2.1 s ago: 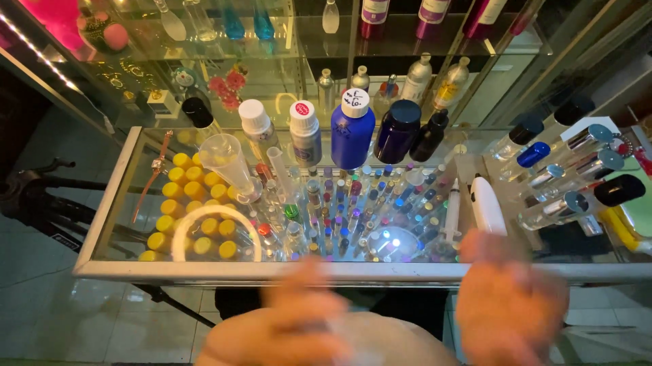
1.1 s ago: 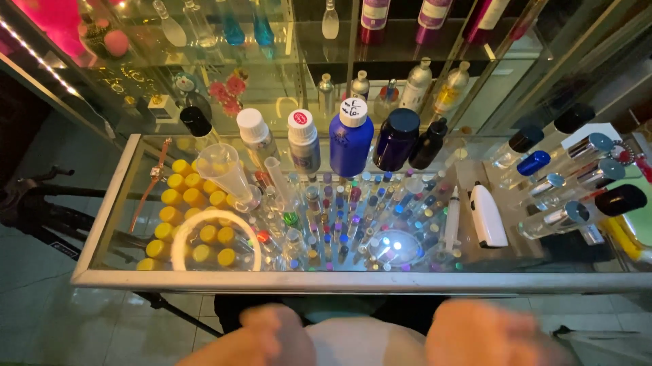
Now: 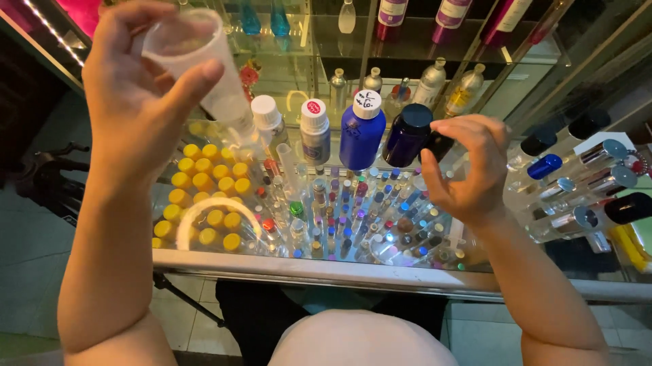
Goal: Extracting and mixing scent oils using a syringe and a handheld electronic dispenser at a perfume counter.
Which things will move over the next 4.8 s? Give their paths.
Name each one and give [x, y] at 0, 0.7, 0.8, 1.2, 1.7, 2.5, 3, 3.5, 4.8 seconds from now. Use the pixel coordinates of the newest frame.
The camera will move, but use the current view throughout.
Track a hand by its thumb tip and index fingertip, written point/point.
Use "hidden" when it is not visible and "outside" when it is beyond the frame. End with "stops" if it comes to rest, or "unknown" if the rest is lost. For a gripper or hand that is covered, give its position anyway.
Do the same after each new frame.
clear conical measuring cup: [207, 73] [285, 60] [286, 58] [284, 62] [180, 120] [231, 152] stops
dark blue wide-mouth bottle: [405, 140] [405, 140] [405, 140] [405, 140] [405, 140] [402, 148] [382, 187] [379, 187] [376, 189]
black screw cap: [416, 116] [416, 116] [416, 116] [416, 116] [416, 116] [414, 124] [391, 166] [387, 166] [386, 173]
left hand: [218, 68]/[175, 14] [299, 42]/outside [303, 35]/outside [310, 20]/outside [199, 115]/[136, 54] [248, 161]/[204, 118] [350, 241]/[315, 203] [396, 199]/[369, 147] [392, 203]/[381, 161]
right hand: [427, 147]/[441, 131] [417, 154]/[430, 135] [417, 153]/[429, 134] [417, 152]/[427, 132] [422, 131]/[440, 97] [396, 130]/[405, 109] [369, 175]/[382, 148] [373, 178]/[385, 152] [382, 191]/[377, 147]

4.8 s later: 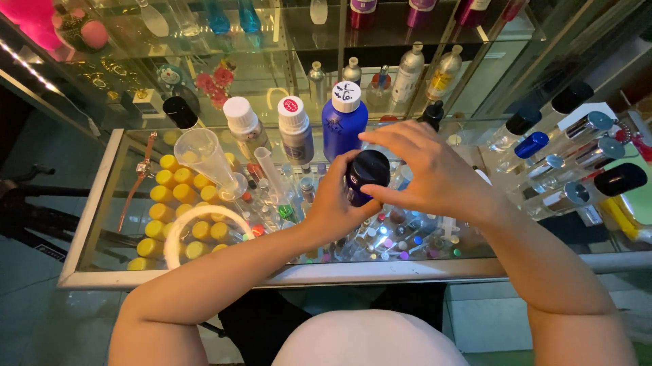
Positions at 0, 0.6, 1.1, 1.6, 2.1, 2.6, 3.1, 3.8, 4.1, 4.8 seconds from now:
black screw cap: [371, 168] [371, 167] [420, 140] [407, 202] stops
clear syringe with needle: hidden hidden hidden hidden hidden [583, 194] [425, 109] [400, 117] [401, 117] [411, 110]
right hand: [369, 187]/[359, 141] [369, 189]/[361, 149] [414, 174]/[405, 124] [404, 226]/[403, 203] [468, 228]/[436, 217] [570, 204]/[571, 177] [431, 93]/[411, 91] [413, 91]/[390, 94] [415, 92]/[389, 100] [433, 86]/[398, 118]

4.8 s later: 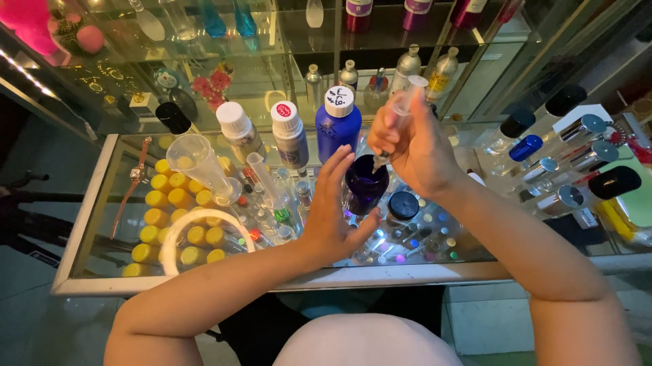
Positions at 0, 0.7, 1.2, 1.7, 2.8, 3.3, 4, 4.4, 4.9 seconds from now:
clear syringe with needle: [398, 117] [413, 116] [422, 115] [517, 75] [477, 107] [475, 113] stops
narrow clear measuring cylinder: [266, 179] [266, 179] [266, 179] [295, 175] [328, 169] stops
left hand: [377, 205]/[354, 156] [294, 234]/[272, 207] [300, 207]/[280, 170] [317, 174]/[306, 186] [344, 185]/[335, 192] [340, 180]/[334, 191] stops
right hand: [422, 92]/[388, 124] [442, 87]/[406, 133] [457, 82]/[414, 134] [630, 51]/[516, 88] [562, 77]/[500, 115] [564, 79]/[503, 120] [561, 80]/[503, 121] [558, 82]/[503, 120] [555, 79]/[500, 121]

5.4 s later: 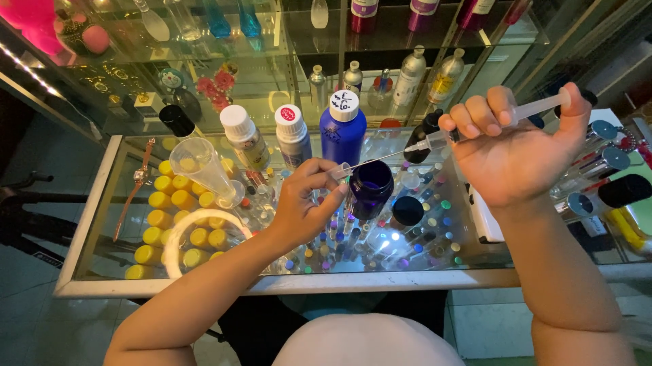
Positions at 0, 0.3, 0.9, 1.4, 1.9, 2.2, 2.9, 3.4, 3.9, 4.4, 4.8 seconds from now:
right hand: [570, 90]/[514, 130] [571, 92]/[515, 131] [569, 91]/[514, 131] [567, 91]/[516, 133] [568, 92]/[516, 133] [566, 92]/[517, 134] [563, 93]/[515, 133] [560, 95]/[516, 132] [556, 94]/[514, 130] [547, 96]/[510, 130] [545, 96]/[512, 129]

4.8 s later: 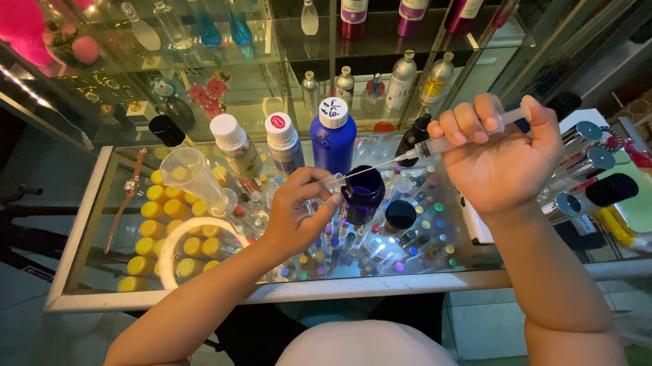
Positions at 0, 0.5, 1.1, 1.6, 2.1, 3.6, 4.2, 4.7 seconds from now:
clear conical measuring cup: [196, 178] [196, 178] [196, 178] [196, 178] [196, 178] [196, 178] [196, 178] [211, 177]
clear syringe with needle: [468, 132] [466, 133] [469, 134] hidden hidden [422, 224] stops
narrow clear measuring cylinder: [326, 186] [326, 186] [326, 186] [321, 185] [316, 181] [367, 256] [413, 145] [407, 124]
left hand: [337, 196]/[330, 206] [338, 196]/[333, 204] [338, 196]/[332, 206] [335, 193]/[327, 204] [328, 187]/[323, 206] [374, 326]/[391, 282] [216, 185]/[128, 156] [240, 174]/[188, 142]
right hand: [528, 102]/[497, 134] [524, 103]/[496, 135] [534, 106]/[506, 136] [631, 223]/[604, 213] [404, 261]/[409, 249] [365, 281]/[359, 275] [403, 168]/[407, 160] [404, 145]/[416, 131]

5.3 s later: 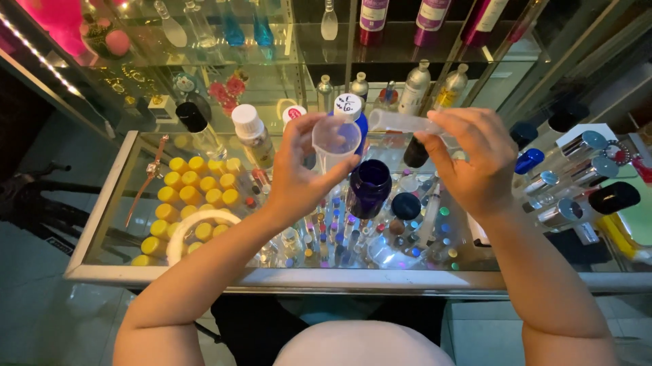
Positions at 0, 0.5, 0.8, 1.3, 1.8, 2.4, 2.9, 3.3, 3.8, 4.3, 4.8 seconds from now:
clear conical measuring cup: [334, 150] [337, 165] stops
narrow clear measuring cylinder: [411, 124] [394, 133] [393, 135] [394, 133] [395, 134] [394, 135] [395, 135] [395, 135] [394, 136] stops
left hand: [362, 163]/[327, 116] [359, 177]/[330, 133] [359, 177]/[331, 136] [358, 180]/[333, 139] stops
right hand: [419, 132]/[430, 119] [412, 131]/[417, 116] [414, 129]/[417, 117] [415, 126]/[420, 117] [419, 123]/[423, 117] [420, 124]/[425, 118] [421, 123]/[425, 119] [421, 123]/[426, 118] [420, 124]/[426, 120] [420, 124]/[424, 120] [417, 127]/[420, 122]

